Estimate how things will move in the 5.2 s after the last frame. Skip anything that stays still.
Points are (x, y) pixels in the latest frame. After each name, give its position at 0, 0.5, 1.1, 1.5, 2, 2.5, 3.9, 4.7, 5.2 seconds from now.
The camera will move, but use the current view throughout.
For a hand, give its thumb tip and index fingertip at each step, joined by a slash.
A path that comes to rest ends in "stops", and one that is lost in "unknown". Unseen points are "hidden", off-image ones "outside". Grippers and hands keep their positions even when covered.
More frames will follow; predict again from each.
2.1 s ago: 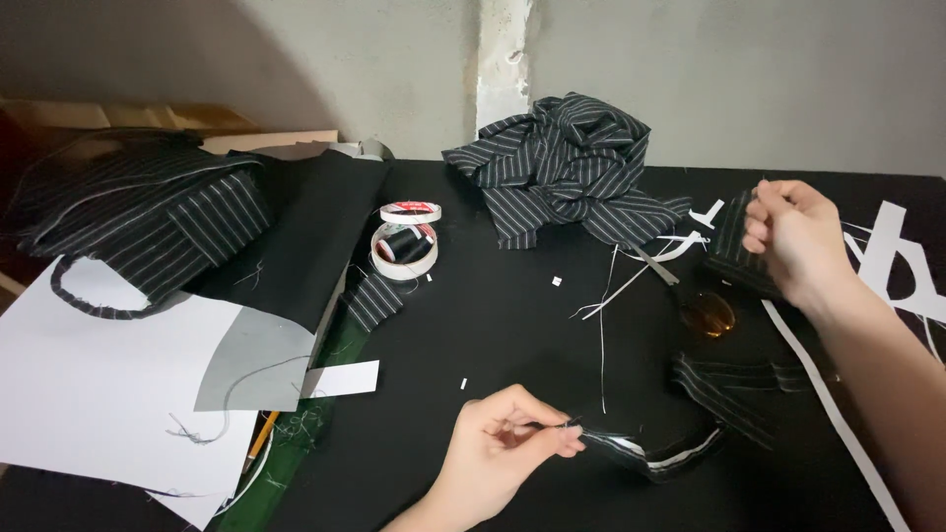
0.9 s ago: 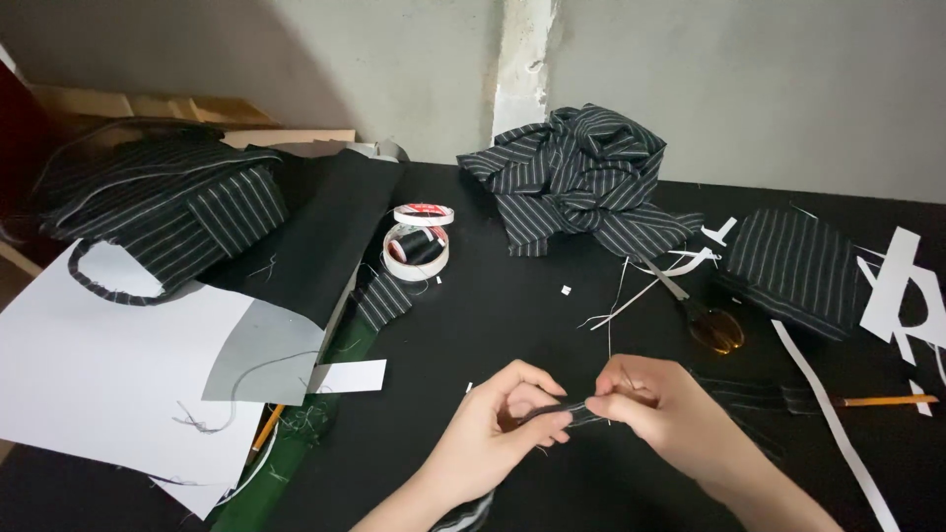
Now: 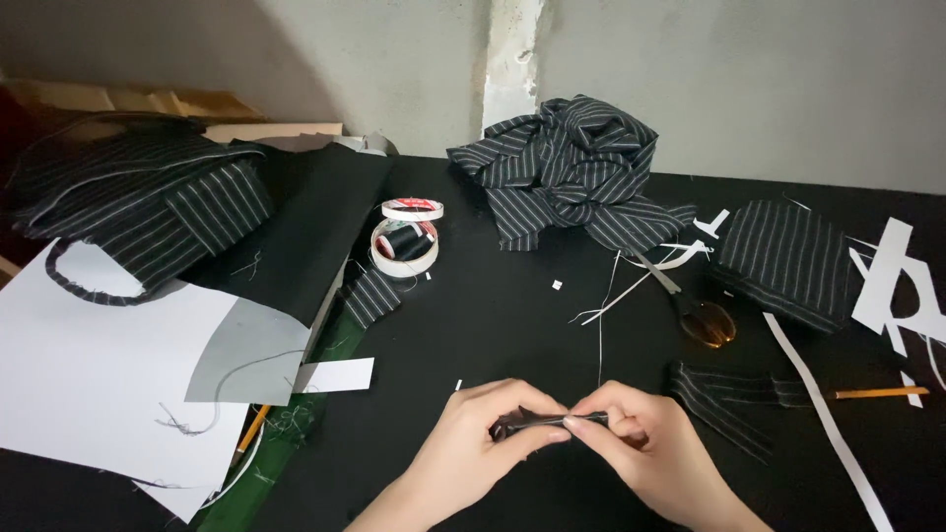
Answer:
sewing needle with black thread: hidden hidden (604, 389) hidden hidden hidden (554, 397) (557, 395) (677, 346)
left hand: (566, 434)/(567, 423) (561, 429)/(562, 422) (548, 411)/(551, 415) (549, 413)/(551, 420) (544, 412)/(546, 418) (545, 414)/(544, 420) (537, 405)/(539, 406) (556, 420)/(553, 422) (560, 427)/(558, 432)
right hand: (573, 425)/(572, 433) (576, 423)/(576, 436) (622, 399)/(587, 398) (579, 427)/(592, 455) (581, 423)/(580, 451) (575, 426)/(582, 454) (551, 430)/(552, 424) (586, 389)/(568, 397) (677, 331)/(677, 338)

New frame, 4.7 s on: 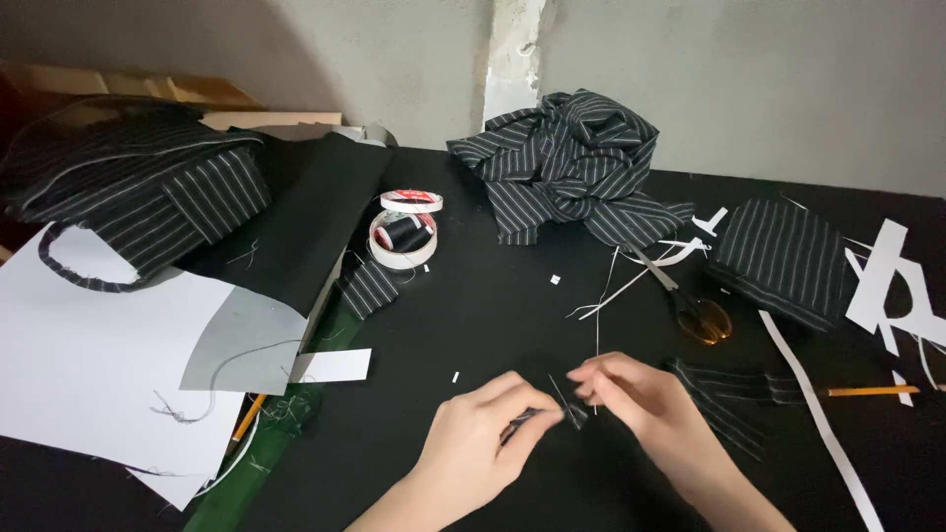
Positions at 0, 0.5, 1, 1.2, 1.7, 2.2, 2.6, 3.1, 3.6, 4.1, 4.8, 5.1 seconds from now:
narrow black pinstriped fabric strip: (517, 423) (522, 420) (517, 416) (517, 415) (516, 415) (551, 445) (571, 434) (580, 427) (577, 419) (575, 418) (566, 405) (567, 403)
sewing needle with black thread: (557, 390) (677, 343) (768, 307) (796, 306) hidden hidden hidden hidden hidden hidden (578, 418) (581, 423)
left hand: (555, 415)/(553, 418) (560, 422)/(558, 428) (558, 421)/(560, 427) (557, 419)/(561, 425) (559, 422)/(563, 426) (582, 464)/(581, 441) (568, 440)/(563, 430) (573, 441)/(563, 427) (571, 434)/(569, 420) (573, 433)/(572, 428) (564, 427)/(555, 418) (564, 427)/(555, 421)
right hand: (585, 385)/(567, 393) (676, 329)/(676, 336) (781, 302)/(786, 313) (808, 305)/(814, 316) (771, 313)/(774, 312) (581, 458)/(583, 461) (586, 435)/(580, 448) (593, 437)/(608, 458) (592, 432)/(596, 452) (593, 436)/(606, 451) (596, 431)/(607, 461) (596, 435)/(612, 468)

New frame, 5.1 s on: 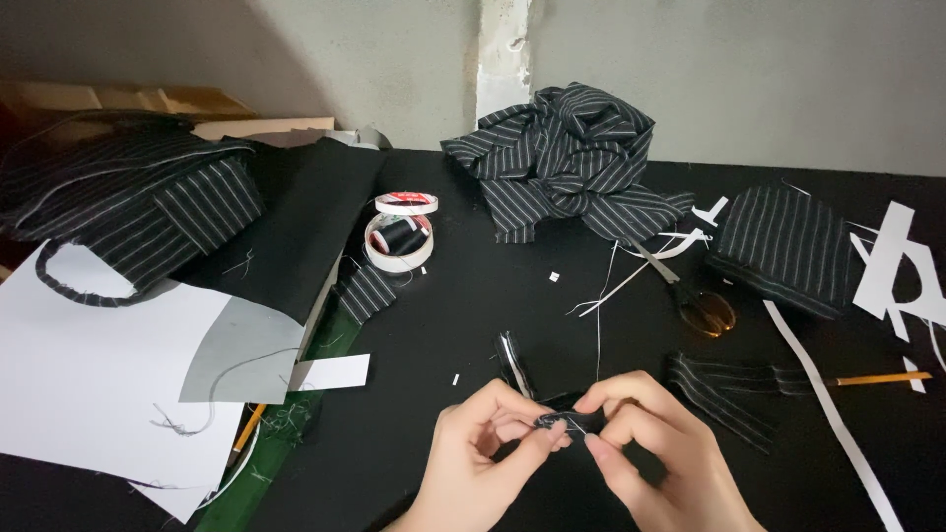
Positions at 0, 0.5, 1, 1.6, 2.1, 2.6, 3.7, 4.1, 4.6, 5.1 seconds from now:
narrow black pinstriped fabric strip: (562, 405) (559, 404) (563, 388) (547, 383) (545, 383) (549, 375) (553, 403) (548, 404) (529, 445) (536, 464)
sewing needle with black thread: (576, 426) (575, 428) (566, 422) (555, 409) (548, 409) hidden (795, 310) hidden hidden hidden
left hand: (560, 429)/(551, 424) (562, 434)/(551, 428) (552, 429)/(549, 428) (544, 420)/(540, 426) (560, 446)/(562, 435) (562, 447)/(569, 435) (560, 441)/(559, 432) (546, 432)/(543, 424) (525, 415)/(541, 385) (558, 431)/(568, 401)
right hand: (592, 437)/(609, 471) (590, 436)/(604, 470) (577, 430)/(577, 455) (574, 430)/(562, 439) (581, 433)/(569, 411) (625, 364)/(609, 375) (823, 299)/(820, 299) (865, 298)/(865, 298) (639, 386)/(643, 382) (568, 449)/(584, 454)

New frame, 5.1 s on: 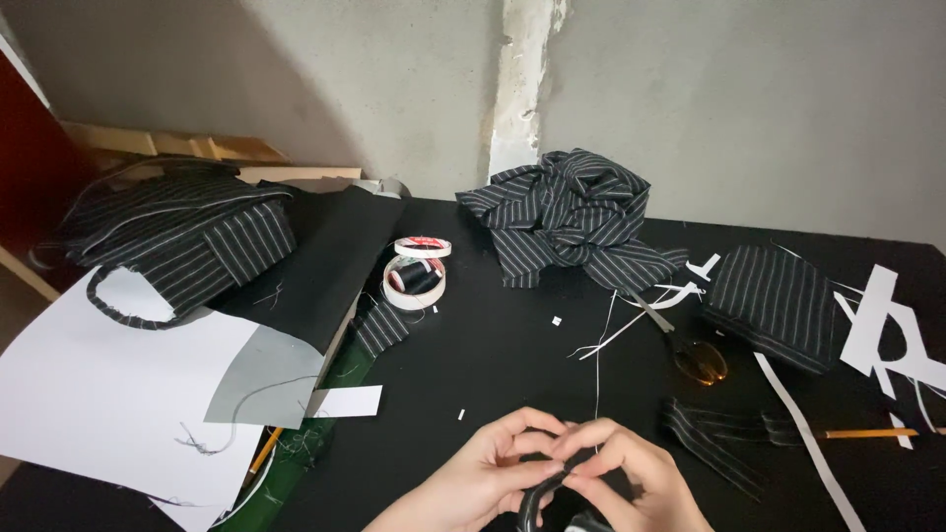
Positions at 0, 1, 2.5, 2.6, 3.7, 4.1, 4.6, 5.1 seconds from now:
narrow black pinstriped fabric strip: (538, 494) (531, 445) (496, 413) (493, 411) (508, 448) (504, 445) (512, 432) (463, 413)
left hand: (559, 463)/(568, 436) (548, 456)/(547, 458) (526, 421)/(526, 401) (522, 418)/(522, 399) (553, 450)/(541, 447) (553, 447)/(548, 441) (548, 426)/(549, 429) (560, 416)/(555, 412)
right hand: (567, 479)/(582, 484) (604, 420)/(601, 422) (761, 371)/(761, 386) (790, 361)/(798, 388) (583, 449)/(570, 450) (578, 444)/(568, 446) (577, 431)/(569, 436) (610, 412)/(588, 401)

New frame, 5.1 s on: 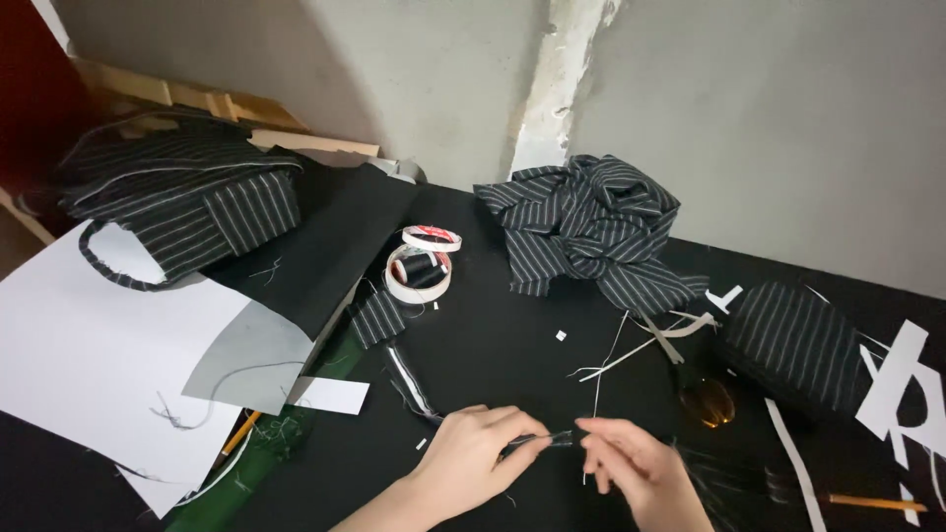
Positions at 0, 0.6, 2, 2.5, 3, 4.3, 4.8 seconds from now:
narrow black pinstriped fabric strip: (443, 423) (503, 450) (501, 452) (436, 444) (432, 444) (506, 458) (503, 456)
left hand: (545, 442)/(540, 436) (551, 461)/(554, 447) (546, 460)/(543, 462) (536, 460)/(528, 468) (536, 456)/(534, 463) (553, 463)/(549, 469) (553, 469)/(553, 468)
right hand: (598, 441)/(576, 426) (576, 467)/(580, 491) (566, 475)/(564, 497) (560, 467)/(559, 487) (563, 468)/(549, 481) (769, 399)/(757, 397) (819, 400)/(809, 403)

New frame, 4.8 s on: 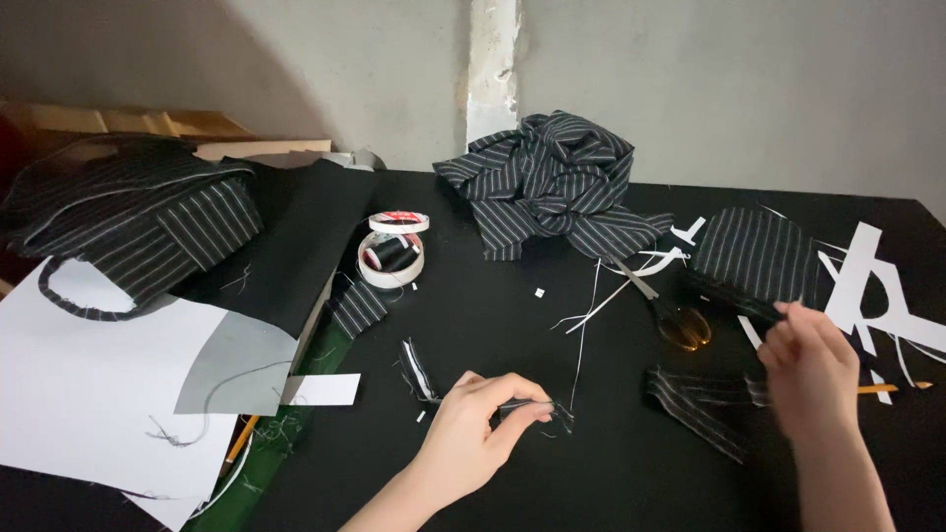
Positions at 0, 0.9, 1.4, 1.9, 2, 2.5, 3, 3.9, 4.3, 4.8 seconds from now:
narrow black pinstriped fabric strip: (500, 408) (515, 359) (512, 337) (518, 343) (532, 352) (542, 369) (547, 369) (580, 359) (583, 362) (568, 366)
sewing needle with black thread: hidden hidden hidden hidden hidden (565, 419) (568, 410) (557, 406) stops
left hand: (548, 410)/(548, 410) (557, 419)/(562, 405) (514, 377)/(531, 382) (523, 384)/(526, 378) (533, 396)/(540, 395) (552, 415)/(556, 392) (554, 412)/(553, 404) (544, 415)/(549, 409) (549, 417)/(555, 413) (548, 410)/(551, 405)
right hand: (788, 305)/(779, 309) (576, 412)/(578, 411) (714, 376)/(691, 379) (838, 332)/(817, 327) (753, 348)/(739, 356) (576, 427)/(588, 459) (578, 420)/(596, 451) (566, 415)/(563, 427) (565, 411)/(561, 426) (562, 410)/(564, 406)

